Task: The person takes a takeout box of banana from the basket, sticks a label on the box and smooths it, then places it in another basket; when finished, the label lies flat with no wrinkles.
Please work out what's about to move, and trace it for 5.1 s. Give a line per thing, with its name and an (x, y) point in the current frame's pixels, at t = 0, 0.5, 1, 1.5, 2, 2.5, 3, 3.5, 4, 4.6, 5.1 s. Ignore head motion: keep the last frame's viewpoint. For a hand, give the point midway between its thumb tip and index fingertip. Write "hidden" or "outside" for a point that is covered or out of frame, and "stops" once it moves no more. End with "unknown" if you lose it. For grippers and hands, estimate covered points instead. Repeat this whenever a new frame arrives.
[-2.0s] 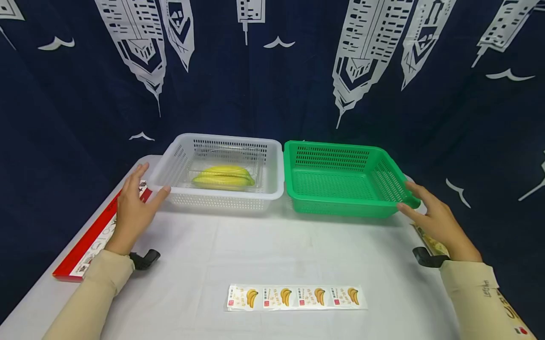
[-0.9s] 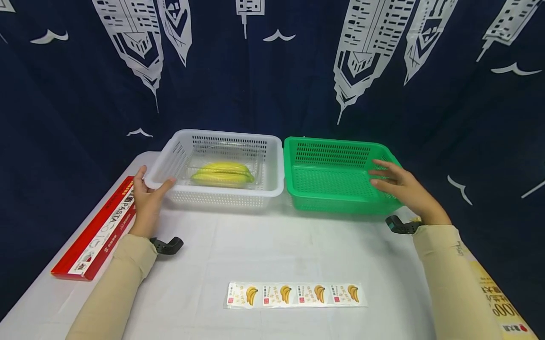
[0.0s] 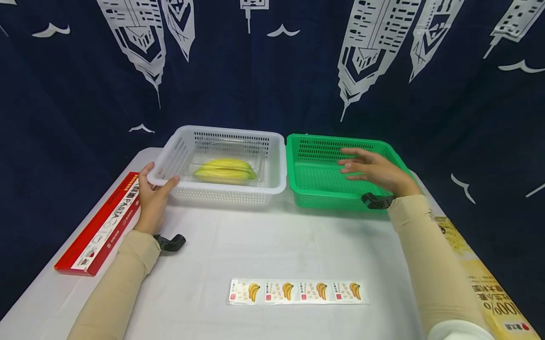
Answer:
clear plastic takeout box with banana: (227, 163) (227, 163) (227, 163) (227, 163) (227, 163) (227, 163) (225, 164) (227, 164) (229, 162) (234, 143) (237, 143)
right hand: (348, 159) (326, 154) (302, 150) (282, 147) (263, 147) (257, 151) (256, 148) (253, 148) (257, 149) (266, 138) (277, 138)

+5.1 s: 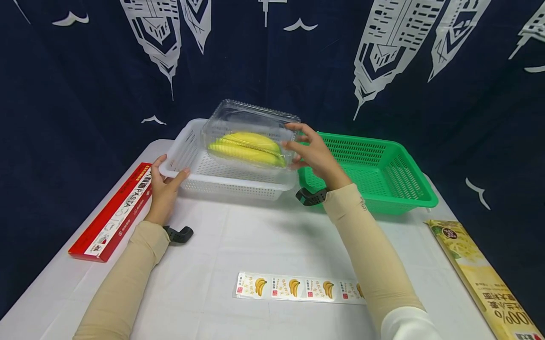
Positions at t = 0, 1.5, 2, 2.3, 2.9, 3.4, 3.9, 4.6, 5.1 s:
clear plastic takeout box with banana: (250, 138) (274, 185) (281, 199) (283, 212) (290, 231) (296, 232) (300, 230) stops
left hand: (182, 161) (182, 161) (182, 162) (182, 162) (182, 162) (181, 162) (181, 161) (193, 160) (225, 196)
right hand: (290, 135) (322, 181) (332, 197) (333, 210) (337, 228) (341, 230) (344, 224) (350, 221) (338, 236)

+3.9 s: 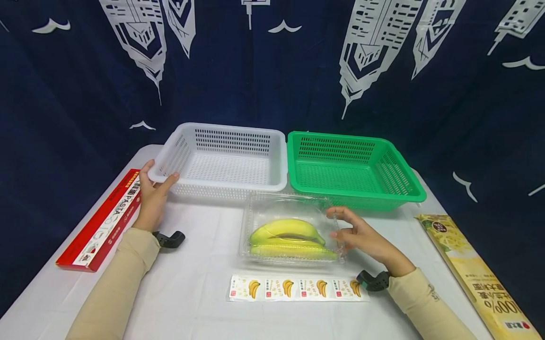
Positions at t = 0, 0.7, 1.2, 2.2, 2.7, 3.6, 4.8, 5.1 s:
banana label sticker: (245, 288) (245, 288) (245, 288) (245, 288) (245, 288) (248, 290) (265, 289) (261, 288)
left hand: (170, 166) (181, 163) (214, 199) (235, 278) (236, 288) (240, 300) (234, 298) (233, 298)
right hand: (335, 223) (340, 219) (328, 234) (287, 289) (268, 297) (254, 297) (269, 297) (278, 290)

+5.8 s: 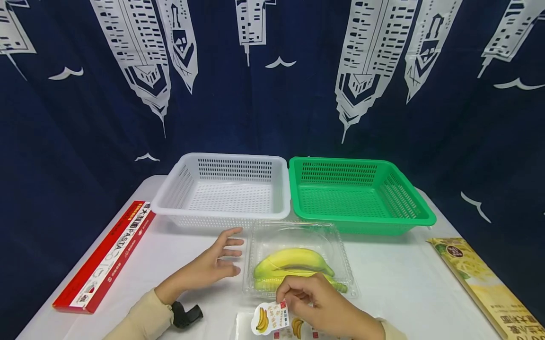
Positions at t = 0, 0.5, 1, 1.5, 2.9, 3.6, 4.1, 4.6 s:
banana label sticker: (270, 318) (274, 300) (284, 278) (292, 251) (299, 246) stops
left hand: (249, 249) (263, 239) (265, 239) (264, 241) (263, 238) stops
right hand: (287, 303) (285, 290) (293, 273) (302, 251) (310, 239) (304, 245) (304, 244) (339, 233)

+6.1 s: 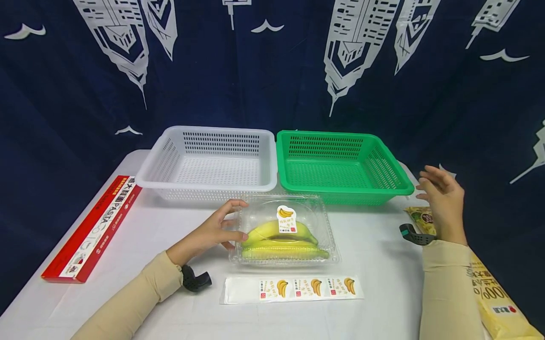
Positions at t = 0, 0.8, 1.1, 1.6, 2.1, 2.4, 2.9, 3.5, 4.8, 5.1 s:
clear plastic takeout box with banana: (283, 230) (283, 231) (282, 234) (288, 235) (296, 206) (305, 187) (316, 159) (328, 141) (329, 159) (327, 162)
banana label sticker: (287, 219) (287, 219) (288, 223) (293, 225) (300, 194) (305, 176) (315, 150) (327, 132) (331, 151) (332, 155)
left hand: (253, 220) (254, 219) (253, 221) (254, 220) (257, 192) (264, 175) (277, 151) (293, 136) (309, 144) (311, 146)
right hand: (428, 172) (404, 182) stops

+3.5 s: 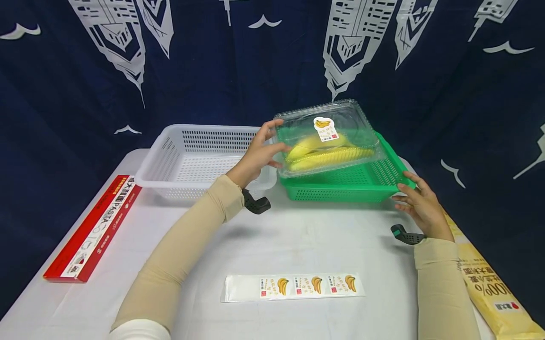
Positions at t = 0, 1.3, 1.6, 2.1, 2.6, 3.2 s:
clear plastic takeout box with banana: (328, 138) (328, 157) (327, 159) (328, 160) (331, 158) (336, 162)
banana label sticker: (326, 129) (331, 148) (331, 152) (331, 150) (335, 148) (337, 152)
left hand: (292, 134) (308, 142) (310, 143) (308, 140) (311, 142) (319, 150)

